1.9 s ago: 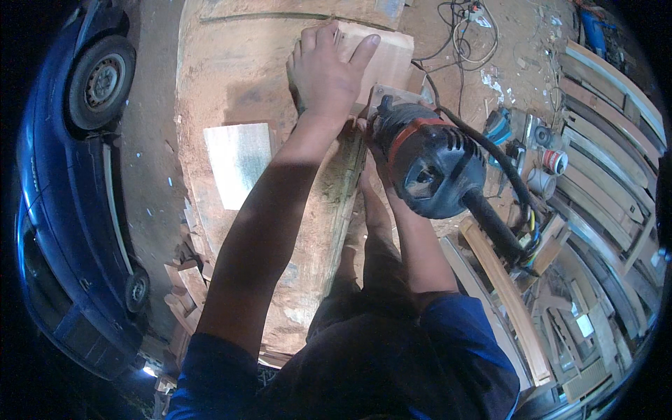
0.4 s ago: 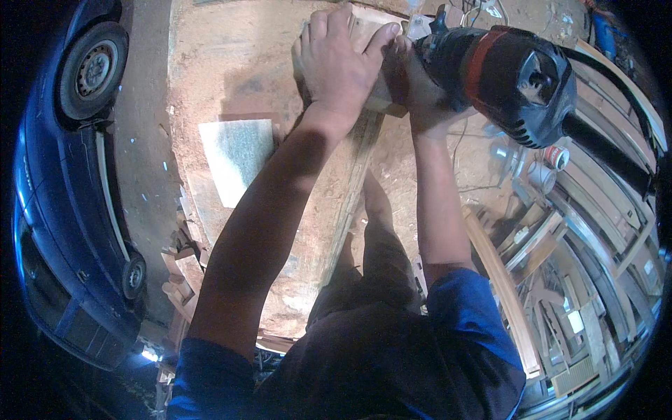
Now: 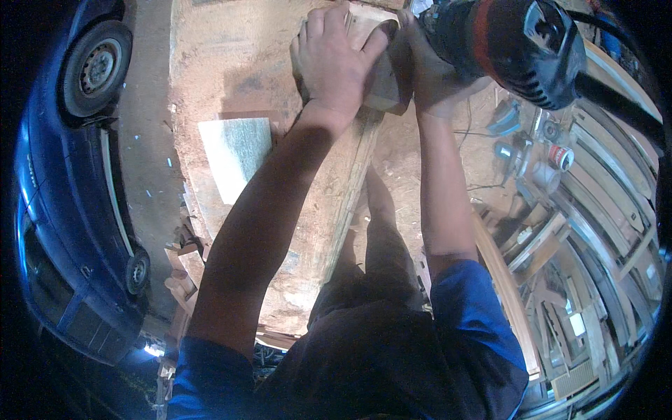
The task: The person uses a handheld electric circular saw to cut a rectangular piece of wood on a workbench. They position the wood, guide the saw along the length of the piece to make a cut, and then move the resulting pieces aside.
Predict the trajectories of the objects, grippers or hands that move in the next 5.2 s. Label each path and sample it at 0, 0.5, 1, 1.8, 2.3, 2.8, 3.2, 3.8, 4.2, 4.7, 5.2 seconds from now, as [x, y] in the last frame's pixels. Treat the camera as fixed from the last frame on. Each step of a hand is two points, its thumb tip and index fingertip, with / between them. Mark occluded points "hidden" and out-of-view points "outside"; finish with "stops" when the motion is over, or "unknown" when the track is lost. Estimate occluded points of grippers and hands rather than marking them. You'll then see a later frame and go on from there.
black power router with red band: [502, 44] [512, 148] [491, 194] [488, 182] [451, 172] [421, 167] [402, 154] [433, 137] [453, 102] [470, 56] [469, 19]
pale wooden block: [370, 59] [385, 56] [261, 252] hidden hidden hidden hidden hidden hidden hidden hidden
pale wooden block: [235, 157] [235, 157] [235, 157] [386, 76] [392, 79] [372, 53] [376, 53] [379, 51] [377, 52] [370, 57] [369, 55]
left hand: [383, 34]/[349, 8] [417, 97]/[363, 40] [284, 248]/[232, 238] [362, 80]/[336, 43] [380, 87]/[355, 45] [368, 35]/[327, 8] [376, 24]/[333, 7] [381, 26]/[338, 5] [381, 28]/[340, 6] [375, 27]/[337, 5] [377, 31]/[326, 5]
right hand: [403, 20]/[473, 23] [467, 130]/[485, 109] [454, 193]/[479, 182] [443, 179]/[471, 158] [391, 158]/[407, 133] [384, 133]/[413, 110] [382, 129]/[413, 106] [391, 98]/[428, 77] [390, 60]/[430, 36] [395, 36]/[435, 9] [423, 27]/[463, 3]

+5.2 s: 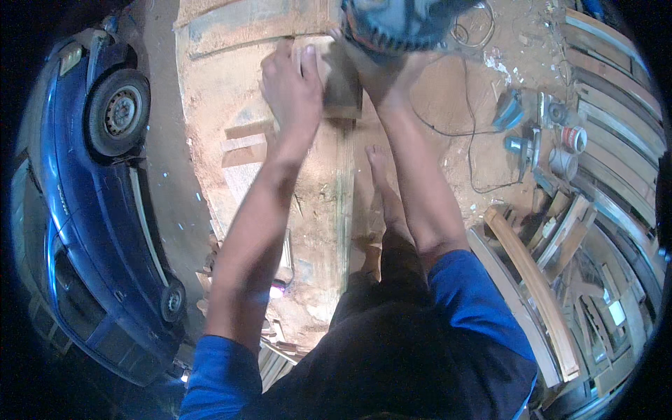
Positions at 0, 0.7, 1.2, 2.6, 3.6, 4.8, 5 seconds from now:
black power router with red band: [394, 19] [468, 171] [407, 157] [410, 110] [409, 20] [451, 179] [447, 161]
pale wooden block: [328, 76] [319, 97] [329, 75] [328, 69] [319, 79] [269, 263] [269, 263]
pinkish wooden block with knot: [245, 173] [245, 173] [245, 173] [245, 173] [245, 173] [263, 166] [322, 118]
left hand: [328, 54]/[286, 44] [316, 99]/[293, 68] [335, 55]/[295, 37] [333, 55]/[298, 41] [329, 57]/[296, 39] [295, 184]/[242, 162] [349, 144]/[293, 108]
right hand: [354, 40]/[388, 7] [428, 175]/[457, 154] [349, 147]/[362, 129] [347, 98]/[370, 74] [365, 47]/[382, 24] [408, 187]/[434, 157] [397, 171]/[426, 141]

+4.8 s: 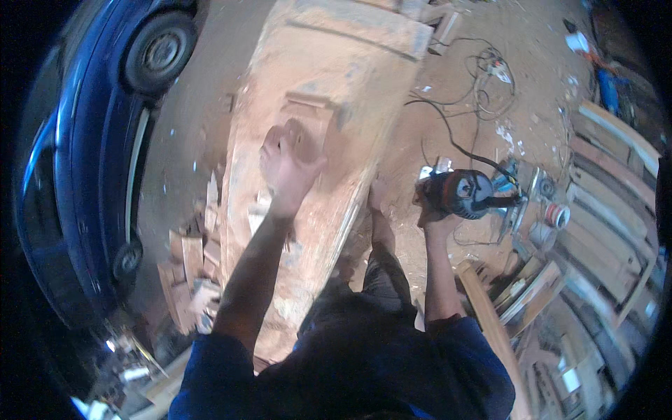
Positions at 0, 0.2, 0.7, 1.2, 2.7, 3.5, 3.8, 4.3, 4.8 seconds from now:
black power router with red band: [455, 194] [455, 179] [422, 158] [422, 153] [455, 84] [478, 164] [465, 190] [440, 158] [400, 152]
pinkish wooden block with knot: [304, 134] [376, 111] [392, 83] [394, 83] [388, 87] [387, 90] [361, 103] [391, 83] [392, 81]
left hand: [328, 158]/[292, 121] [389, 138]/[360, 93] [400, 69]/[369, 50] [402, 70]/[373, 53] [390, 66]/[376, 55] [387, 108]/[372, 73] [362, 114]/[361, 82] [408, 80]/[381, 52] [395, 69]/[370, 53]
right hand: [420, 190]/[445, 175] [414, 176]/[442, 160] [383, 137]/[398, 125] [397, 128]/[411, 120] [399, 73]/[425, 62] [477, 167]/[472, 142] [431, 184]/[460, 170] [395, 149]/[412, 134] [388, 135]/[406, 125]

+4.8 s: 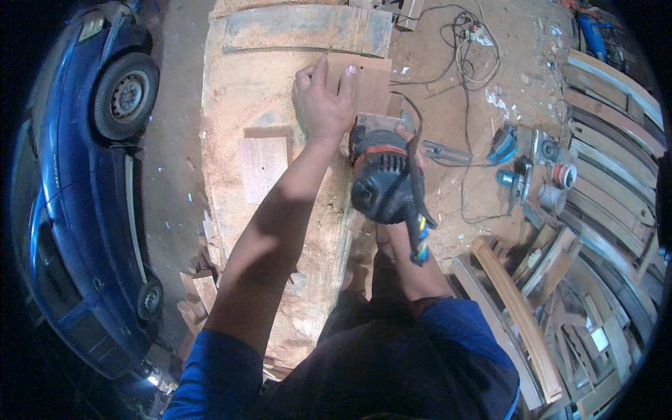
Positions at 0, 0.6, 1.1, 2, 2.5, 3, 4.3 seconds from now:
black power router with red band: [382, 171] [408, 161] [420, 132] [427, 55] [494, 177] [473, 200] [460, 183]
pinkish wooden block with knot: [357, 89] [359, 90] [360, 90] [352, 96] [351, 134] [265, 271] [265, 271]
pinkish wooden block with white streak: [264, 168] [264, 168] [264, 168] [264, 168] [264, 168] [264, 168] [357, 98]
left hand: [357, 73]/[325, 59] [359, 74]/[327, 61] [359, 75]/[328, 61] [350, 78]/[329, 58] [379, 161]/[326, 124] [292, 237]/[244, 228] [360, 87]/[320, 63]
right hand: [365, 155]/[384, 137] [372, 131]/[396, 117] [364, 107]/[388, 89] [368, 62]/[407, 43] [492, 174]/[481, 154] [437, 206]/[461, 187] [404, 182]/[437, 161]

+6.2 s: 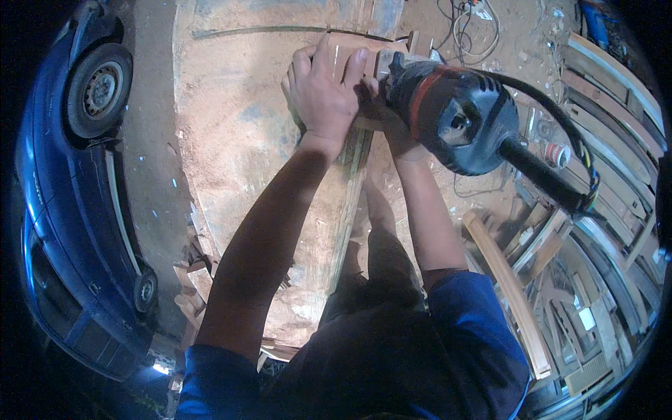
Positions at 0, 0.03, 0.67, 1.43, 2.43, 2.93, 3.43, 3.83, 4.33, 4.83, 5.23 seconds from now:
black power router with red band: [452, 113] [453, 111] [454, 58] [489, 193] [389, 178] [406, 175] [423, 164] [439, 142] [455, 112] [466, 84] [471, 83]
pinkish wooden block with white streak: [359, 82] [359, 82] [358, 81] [324, 101] [362, 79] [364, 80] [364, 78] [363, 79] [357, 77] [352, 79] [361, 77]
left hand: [365, 58]/[335, 42] [365, 57]/[334, 41] [357, 62]/[328, 38] [327, 134]/[319, 89] [354, 76]/[343, 40] [358, 79]/[355, 44] [358, 81]/[355, 44] [360, 82]/[355, 47] [349, 88]/[354, 47] [356, 84]/[353, 46] [376, 91]/[336, 47]
right hand: [365, 81]/[397, 64] [365, 80]/[397, 62] [364, 52]/[403, 33] [464, 190]/[485, 171] [376, 149]/[401, 131] [378, 138]/[402, 122] [383, 122]/[414, 107] [380, 99]/[417, 82] [371, 70]/[413, 47] [371, 57]/[418, 28] [434, 90]/[461, 58]

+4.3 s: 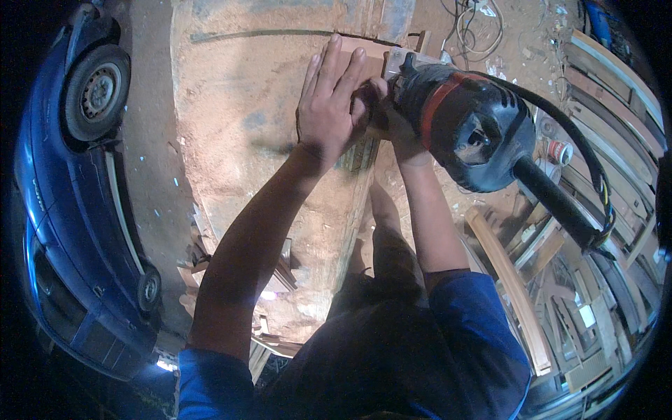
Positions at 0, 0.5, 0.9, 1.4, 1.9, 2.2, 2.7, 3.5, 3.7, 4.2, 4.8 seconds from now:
black power router with red band: [465, 121] [477, 93] [482, 91] [510, 218] [479, 288] [386, 364] [281, 377] [301, 361] [311, 359] [299, 361] [297, 357]
pinkish wooden block with white streak: [365, 82] [361, 84] [369, 82] [275, 227] [262, 288] [262, 288] [262, 288] [262, 288] [262, 288] [262, 288] hidden
long reddish wooden plank: hidden hidden hidden hidden [303, 360] [303, 360] [301, 355] [311, 360] [300, 364] [276, 324] [287, 326]
long pale wooden plank: hidden hidden hidden hidden hidden hidden [303, 366] [303, 366] [303, 366] [303, 366] [303, 351]
left hand: [356, 93]/[363, 51] [364, 89]/[362, 51] [384, 96]/[343, 51] [311, 235]/[243, 230] [279, 317]/[248, 317] [287, 342]/[284, 349] [306, 355]/[313, 357] [320, 352]/[321, 354] [326, 359]/[324, 361] [290, 316]/[284, 310] [310, 346]/[310, 350]
right hand: [381, 76]/[424, 53] [381, 62]/[430, 34] [445, 99]/[472, 64] [503, 229]/[508, 199] [436, 289]/[462, 276] [367, 342]/[374, 341] [295, 371]/[287, 367] [315, 361]/[299, 353] [320, 356]/[310, 352] [313, 355]/[298, 351] [319, 352]/[303, 346]

